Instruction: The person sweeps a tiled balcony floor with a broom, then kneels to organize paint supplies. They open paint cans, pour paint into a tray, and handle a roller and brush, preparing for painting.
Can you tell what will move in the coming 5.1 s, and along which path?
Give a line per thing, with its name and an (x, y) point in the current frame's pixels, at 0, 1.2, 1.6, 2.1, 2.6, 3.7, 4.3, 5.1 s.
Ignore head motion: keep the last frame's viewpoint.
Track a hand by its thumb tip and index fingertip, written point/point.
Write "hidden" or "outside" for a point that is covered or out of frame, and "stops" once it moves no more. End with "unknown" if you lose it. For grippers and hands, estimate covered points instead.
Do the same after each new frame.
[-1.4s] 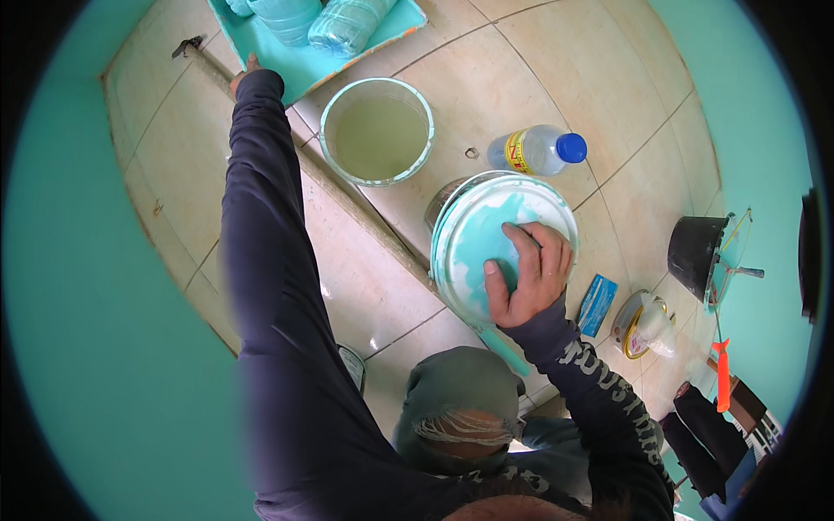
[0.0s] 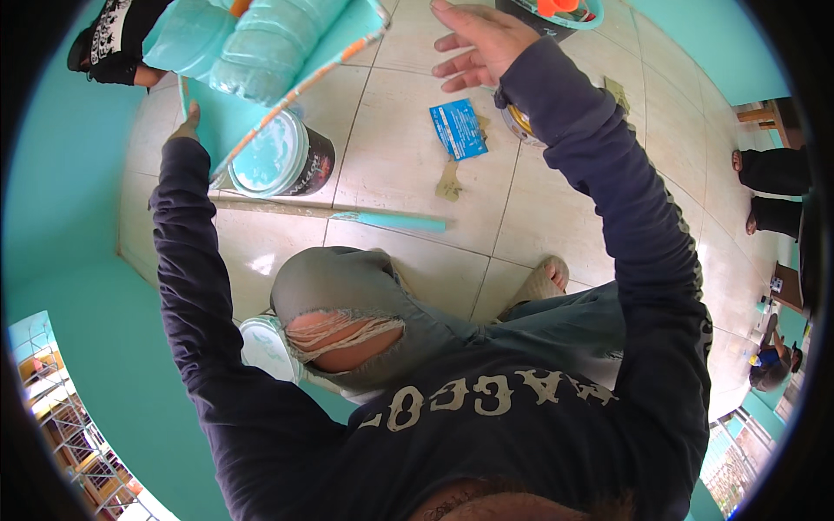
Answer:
turquoise paint tray: (267, 76) (703, 197) (625, 211) stops
large paint-coated cut bottle cup: (267, 49) (741, 220) (634, 257) (620, 255) stops
paint-coated cut bottle cup: (193, 39) (730, 159) (634, 210) (622, 221) stops
orange paint roller sleeve: (241, 7) (782, 202) (673, 227) (655, 231) stops
white plastic bag of powder: (545, 90) (545, 90) (545, 90) (545, 90) (547, 89) (536, 114) (556, 118) (559, 123)
left hand: (194, 101)/(198, 125) (676, 136)/(652, 125) (588, 194)/(579, 196) (567, 185)/(564, 169) (527, 109)/(517, 66) (523, 142)/(514, 118) (534, 147)/(527, 99) (534, 143)/(527, 93)
right hand: (439, 13)/(441, 31) (752, 270)/(736, 273) (640, 285)/(637, 281) (626, 297)/(627, 293) (554, 144)/(567, 143) (569, 133)/(580, 129) (581, 104)/(582, 107) (573, 148)/(582, 142)

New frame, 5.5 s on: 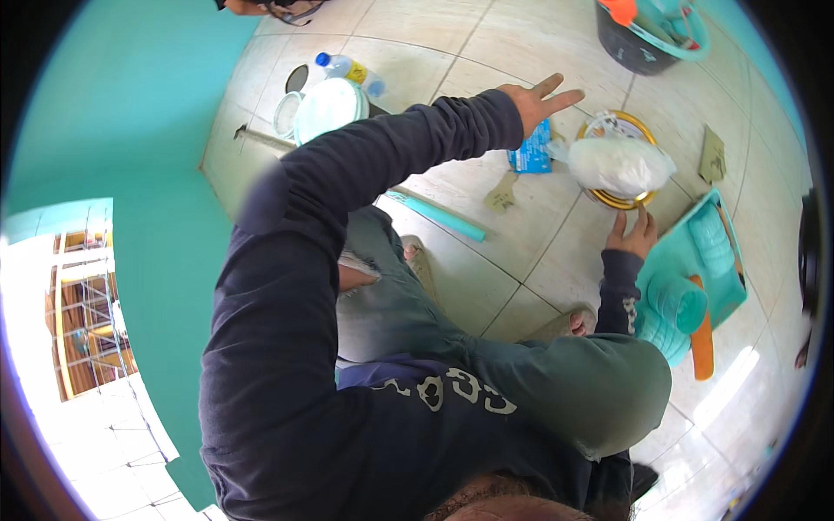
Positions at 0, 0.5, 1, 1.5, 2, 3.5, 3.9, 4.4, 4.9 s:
black paint bucket with turquoise interior: (341, 115) (356, 128) (400, 129) (435, 135) (450, 136) (478, 132) stops
white lid with turquoise paint stains: (328, 109) (338, 119) (388, 116) (416, 128) (433, 126) (453, 121) (435, 67) (565, 129) (553, 139)
small translucent tub of murky water: (289, 115) (289, 115) (289, 115) (289, 115) (312, 118) (412, 140) (399, 146) stops
left hand: (530, 112)/(574, 91) (337, 110)/(317, 93) (361, 117)/(338, 116) (339, 109)/(341, 124) (314, 130)/(313, 138) (403, 170)/(392, 157) (362, 116)/(345, 111) (449, 72)/(447, 56) (413, 55)/(395, 54)
right hand: (625, 212)/(643, 203) (595, 289)/(590, 262) (470, 153)/(468, 136) (455, 132)/(485, 134) (480, 124)/(495, 132) (459, 169)/(471, 97) (480, 50)/(502, 39) (617, 131)/(620, 138) (703, 351)/(716, 345)

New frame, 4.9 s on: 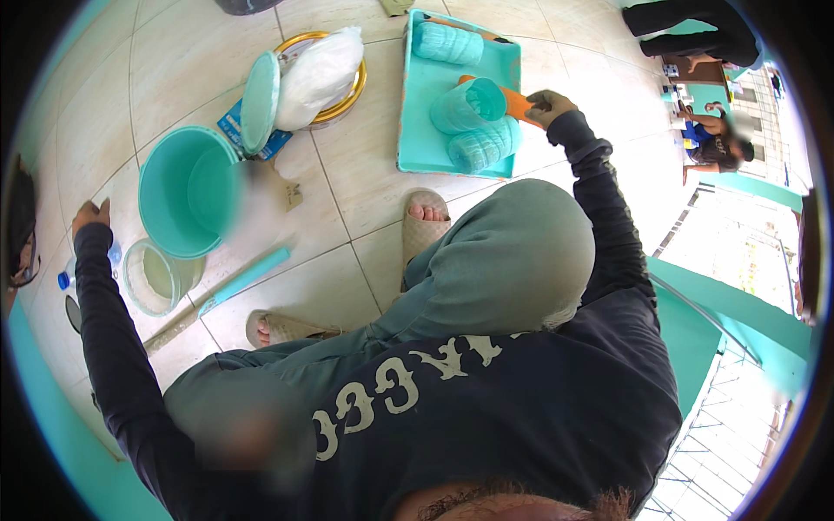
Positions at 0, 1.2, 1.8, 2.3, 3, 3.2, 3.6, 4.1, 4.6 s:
large paint-coated cut bottle cup: (485, 145) (362, 34) (111, 204) (90, 214) (148, 168) (133, 166) (166, 183) (138, 182) (163, 172)
paint-coated cut bottle cup: (469, 106) (469, 106) (408, 56) (174, 176) (195, 179) (195, 179) (197, 178) (200, 181) (205, 182)
left hand: (105, 199)/(94, 215) (422, 79)/outside (144, 225)/(114, 197) (117, 242)/(73, 244) (169, 218)/(124, 187) (161, 214)/(114, 187) (177, 234)/(139, 193) (162, 212)/(113, 210) (181, 211)/(133, 208)
right hand: (526, 110)/(529, 97) (540, 96)/(557, 64) (403, 85)/(434, 19) (193, 195)/(160, 136) (191, 159)/(155, 123) (198, 153)/(167, 135) (207, 163)/(171, 144) (217, 183)/(184, 166) (221, 179)/(200, 163)

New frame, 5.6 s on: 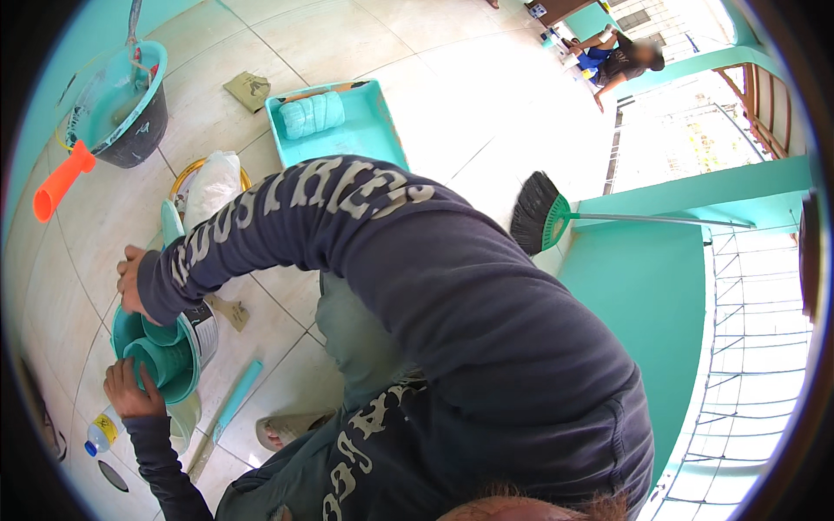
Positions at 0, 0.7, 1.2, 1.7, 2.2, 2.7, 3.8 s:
large paint-coated cut bottle cup: (151, 362) (156, 358) (140, 381) stops
slim paint-coated cut bottle cup: (313, 115) (313, 115) (313, 119) (262, 98) (145, 259) (157, 265) (168, 283)
left hand: (141, 369)/(131, 356) (167, 364)/(162, 370) (156, 368)/(105, 324) (160, 353)/(119, 301) (162, 357)/(125, 308) (156, 370)/(122, 331) (159, 348)/(118, 316)
right hand: (155, 316)/(145, 309) (331, 92)/(330, 70) (338, 127)/(328, 95) (299, 97)/(287, 50) (185, 236)/(141, 190) (194, 264)/(149, 217) (200, 289)/(152, 235)

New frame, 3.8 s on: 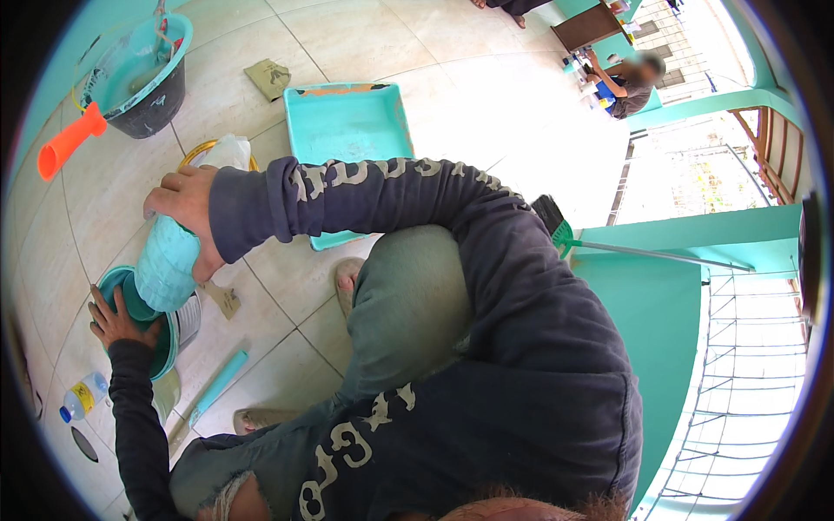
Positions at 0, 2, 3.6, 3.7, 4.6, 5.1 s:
slim paint-coated cut bottle cup: (168, 263) (138, 366) (150, 356) (150, 356) hidden hidden
white lid with turquoise paint stains: (178, 217) (178, 217) (142, 234) (107, 320) (137, 327) (138, 330)
left hand: (147, 324)/(110, 285) (94, 325)/(69, 301) (68, 362)/(78, 363) (72, 357)/(70, 356) (127, 351)/(123, 365) (127, 348)/(130, 371)
right hand: (200, 273)/(157, 210) (153, 385)/(112, 354) (138, 209)/(153, 186) (146, 315)/(138, 302) unknown

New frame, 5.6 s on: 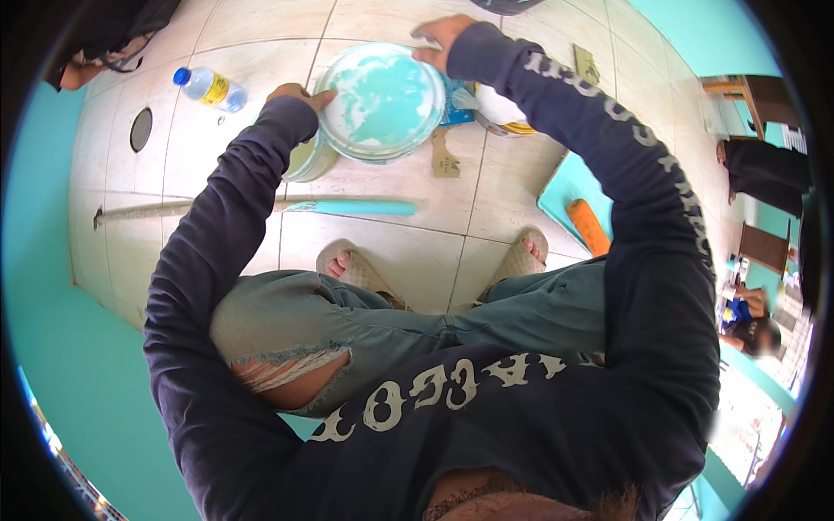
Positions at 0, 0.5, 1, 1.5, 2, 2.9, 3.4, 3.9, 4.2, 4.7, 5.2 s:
white lid with turquoise paint stains: (380, 100) (348, 97) (380, 94) stops
blue packet with white back: (456, 100) (456, 100) (456, 100) (456, 100) (443, 95) (552, 150) (370, 55) (269, 114) (289, 51) (399, 3) (429, 6)
folded tan and black sandpaper sheet: (586, 65) (586, 65) (586, 65) (573, 64) (587, 58) (532, 115) (307, 54) (225, 144) (233, 143) (249, 128) (224, 123)
left hand: (335, 91)/(309, 116) (301, 87)/(281, 88) (408, 110)/(390, 49) (428, 114)/(405, 53) (448, 141)/(437, 119) (527, 160)/(524, 142) (330, 96)/(300, 27) (233, 150)/(209, 121) (220, 160)/(201, 128) (212, 134)/(210, 131) (191, 133)/(187, 145)
right hand: (410, 53)/(412, 32) (543, 200)/(536, 177) (592, 149)/(593, 141) (563, 66)/(570, 64) (591, 69)/(587, 60) (536, 150)/(524, 119) (382, 61)/(366, 34) (278, 116)/(289, 99) (282, 47)/(292, 42) outside outside

